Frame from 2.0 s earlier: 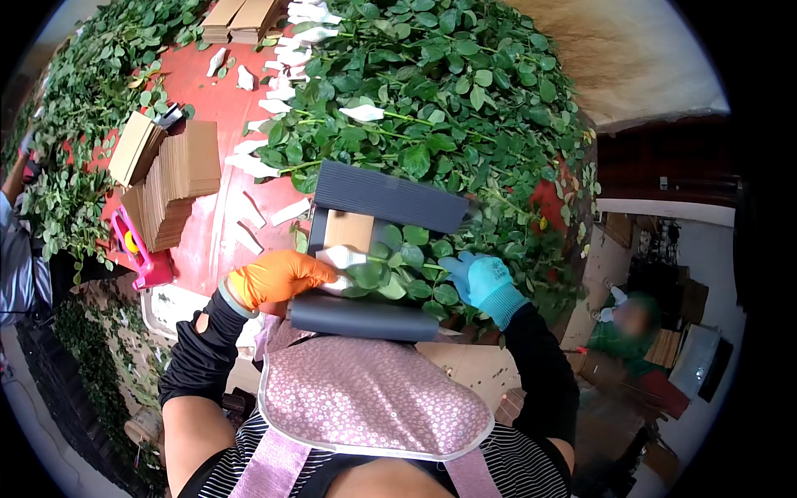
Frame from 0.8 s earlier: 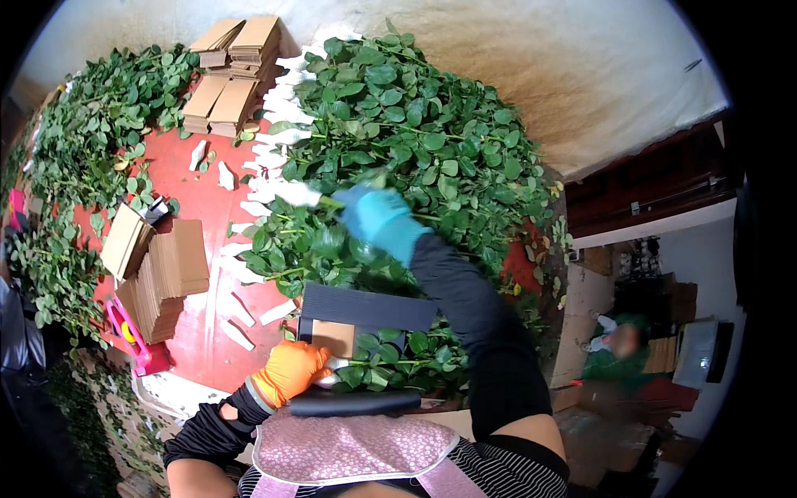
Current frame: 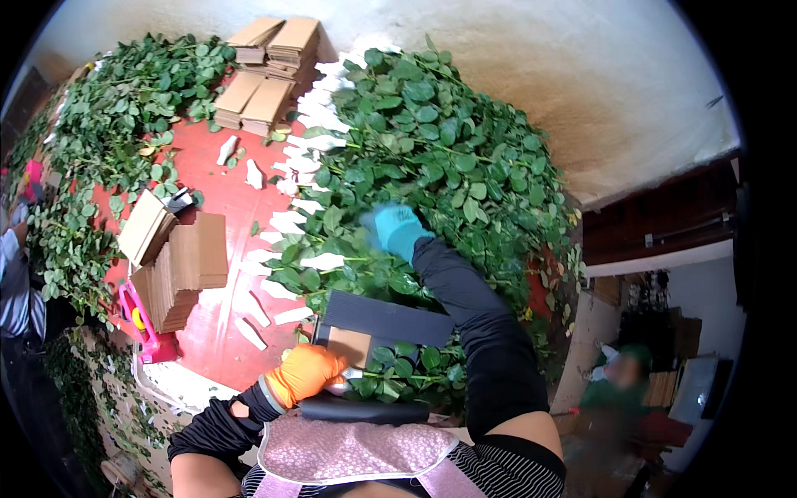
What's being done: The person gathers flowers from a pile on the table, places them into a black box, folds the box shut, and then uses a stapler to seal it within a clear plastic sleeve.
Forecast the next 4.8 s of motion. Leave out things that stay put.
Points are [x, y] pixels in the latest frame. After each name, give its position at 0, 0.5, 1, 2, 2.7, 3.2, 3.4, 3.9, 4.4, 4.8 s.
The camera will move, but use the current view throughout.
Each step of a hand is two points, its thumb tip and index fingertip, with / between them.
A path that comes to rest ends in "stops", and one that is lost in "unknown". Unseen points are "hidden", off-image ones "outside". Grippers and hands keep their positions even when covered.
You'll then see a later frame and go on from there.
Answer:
rose with white-netted bud: [355, 225] [359, 240] [496, 153] [476, 241] [393, 356] [403, 365] stops
loose leafy stem: hidden hidden hidden hidden hidden hidden [423, 261] [648, 259] hidden hidden
left hand: [342, 380]/[338, 367] [346, 378]/[344, 366] [348, 378]/[343, 365] [342, 376]/[338, 363] [336, 375]/[341, 353] stops
right hand: [372, 237]/[371, 225] [398, 247]/[397, 238] [519, 174]/[513, 166] [496, 273]/[492, 261] [427, 363]/[424, 355] [440, 277]/[443, 256] [412, 265]/[416, 254] [640, 284]/[638, 262] [549, 288]/[554, 268] [383, 269]/[386, 261]

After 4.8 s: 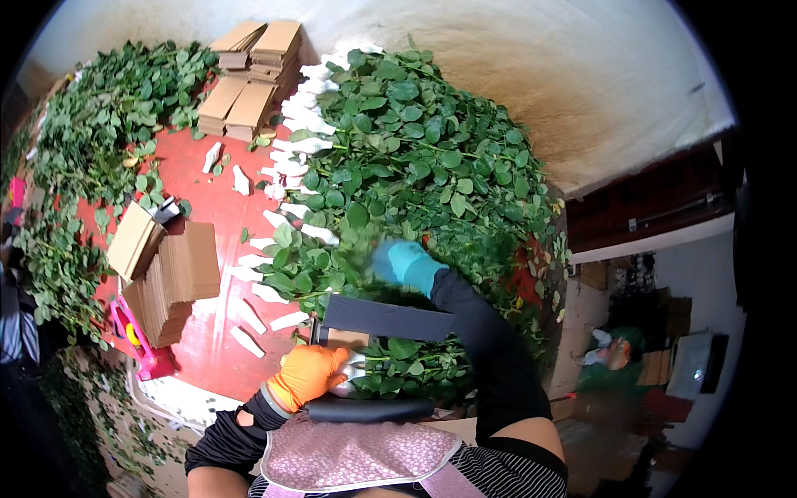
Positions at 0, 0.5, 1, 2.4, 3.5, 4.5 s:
rose with white-netted bud: hidden hidden hidden [388, 182] [409, 346] [400, 359]
right hand: [375, 267]/[378, 259] [392, 202]/[393, 186] [380, 245]/[392, 238] [418, 195]/[414, 192] [490, 346]/[486, 338] [457, 264]/[455, 253]

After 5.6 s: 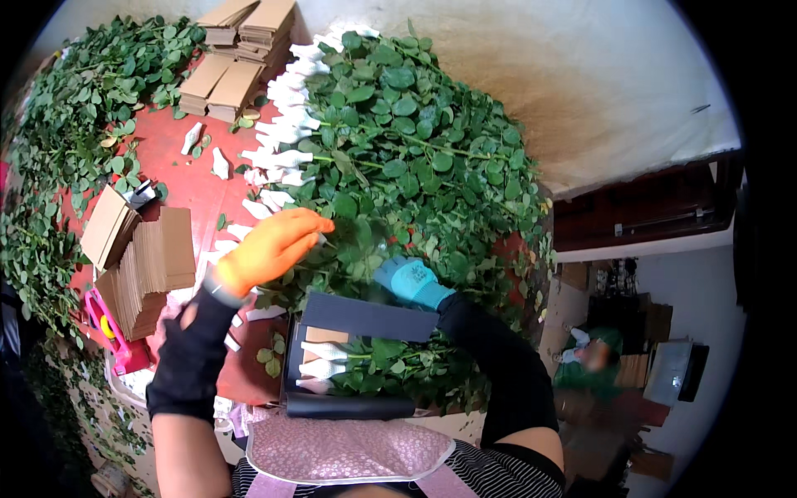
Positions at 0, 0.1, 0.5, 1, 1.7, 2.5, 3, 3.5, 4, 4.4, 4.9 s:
rose with white-netted bud: hidden hidden [333, 209] [418, 170] [452, 317] [377, 349] [378, 344] [378, 344] [378, 344] hidden hidden
rose with white-netted bud: hidden hidden hidden hidden hidden hidden [354, 163] [355, 258] [433, 246] [396, 344] [375, 359]
white mesh bud sleeve: hidden hidden hidden hidden hidden hidden hidden [287, 269] [358, 217] [342, 345] [327, 351]
left hand: [312, 250]/[322, 235] [311, 249]/[317, 230] [310, 263]/[313, 250] [316, 262]/[317, 254] [275, 285]/[275, 283] [325, 367]/[338, 346] [284, 312]/[292, 298] [272, 306]/[280, 297] [268, 300]/[272, 293] [287, 380]/[304, 351] [307, 352]/[316, 339]
right hand: [389, 281]/[384, 274] [389, 278]/[385, 270] [327, 215]/[328, 206] [420, 172]/[410, 163] [454, 336]/[429, 310] [383, 365]/[376, 343] [360, 175]/[357, 152] [377, 262]/[377, 252] [444, 272]/[448, 257] [428, 355]/[422, 335] [408, 374]/[408, 342]

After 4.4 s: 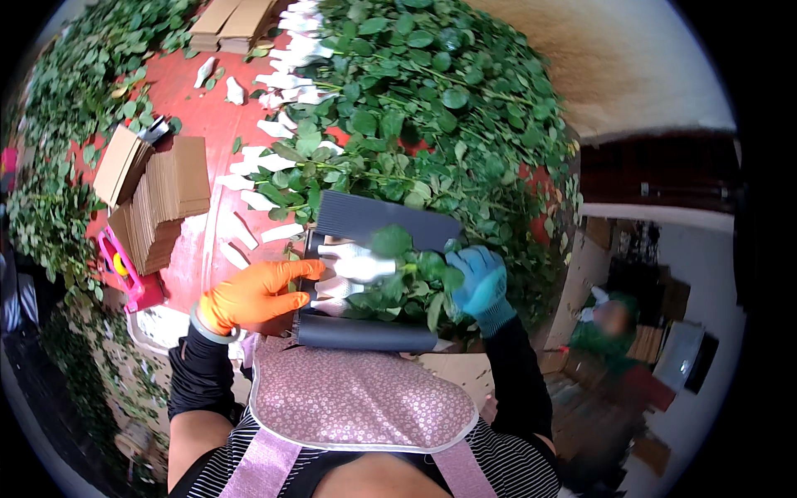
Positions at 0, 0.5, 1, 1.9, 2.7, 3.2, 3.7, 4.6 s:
rose with white-netted bud: [421, 268] [398, 280] [395, 274] [390, 279] hidden hidden hidden hidden
white mesh bud sleeve: hidden [340, 244] [340, 244] [290, 262] hidden hidden hidden hidden
white mesh bud sleeve: hidden hidden hidden [345, 246] [334, 251] [322, 259] hidden hidden
white mesh bud sleeve: [364, 268] [348, 271] [342, 268] [342, 268] [342, 268] [342, 268] [330, 265] hidden
left hand: [303, 299]/[323, 267] [326, 270]/[337, 257] [294, 264]/[298, 260] [270, 275]/[267, 284] [331, 255]/[323, 253] [302, 256]/[298, 259] [316, 272]/[317, 260] [242, 230]/[228, 224]
right hand: [453, 281]/[448, 258] [432, 299]/[433, 262] [396, 288]/[394, 268] [396, 279]/[395, 267] [391, 278]/[377, 262] [377, 271]/[373, 257] [357, 279]/[356, 263] [364, 294]/[361, 277]

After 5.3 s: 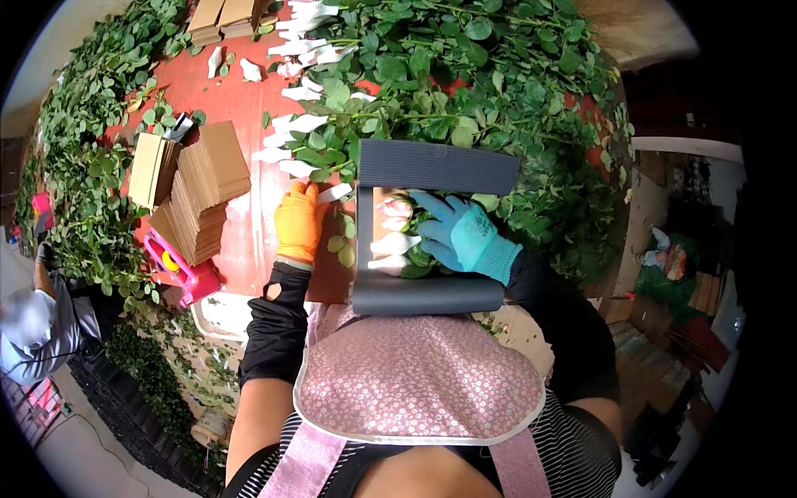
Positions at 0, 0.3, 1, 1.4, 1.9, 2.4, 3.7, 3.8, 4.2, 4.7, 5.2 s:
white mesh bud sleeve: [394, 244] [394, 244] [392, 245] [315, 247] hidden hidden hidden hidden hidden hidden hidden
white mesh bud sleeve: [387, 263] [387, 263] [387, 263] [387, 263] [388, 264] [319, 261] hidden hidden hidden hidden hidden
left hand: [317, 201]/[312, 192] [258, 296]/[249, 285] [374, 247]/[365, 246] [307, 251]/[301, 257] [379, 267]/[374, 264] [300, 271]/[296, 275] [368, 283]/[400, 274] [368, 280]/[401, 272] [385, 274]/[405, 247] [390, 264]/[404, 251] [383, 264]/[401, 239]
right hand: [432, 247]/[428, 233] [431, 248]/[427, 234] [434, 251]/[431, 242] [430, 249]/[434, 239] [422, 270]/[422, 262] [430, 271]/[434, 270] [436, 257]/[423, 239] [434, 255]/[417, 238] [431, 253]/[415, 240] [438, 239]/[437, 233] [420, 242]/[415, 230]

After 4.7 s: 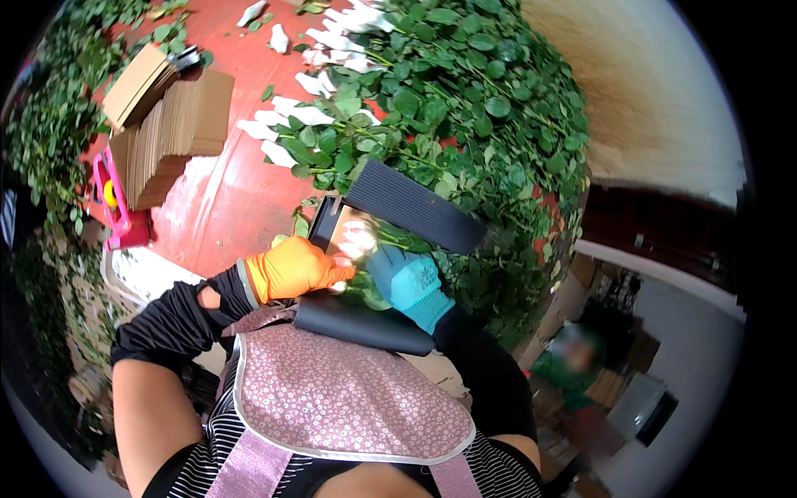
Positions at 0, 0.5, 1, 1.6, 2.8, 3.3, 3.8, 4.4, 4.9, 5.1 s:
left hand: [329, 279]/[346, 271] [324, 277]/[349, 259] [319, 275]/[347, 260] [320, 271]/[339, 249] [317, 271]/[341, 250] [313, 266]/[343, 248] [319, 268]/[341, 251] [329, 271]/[348, 253] [328, 269]/[348, 249] [331, 261]/[347, 245]
right hand: [380, 269]/[382, 263] [361, 267]/[361, 253] [349, 264]/[348, 248] [368, 271]/[367, 246] [356, 240]/[356, 230] [359, 251]/[362, 240] [379, 279]/[370, 258] [380, 243]/[374, 215] [375, 246]/[370, 213] [370, 243]/[366, 213]

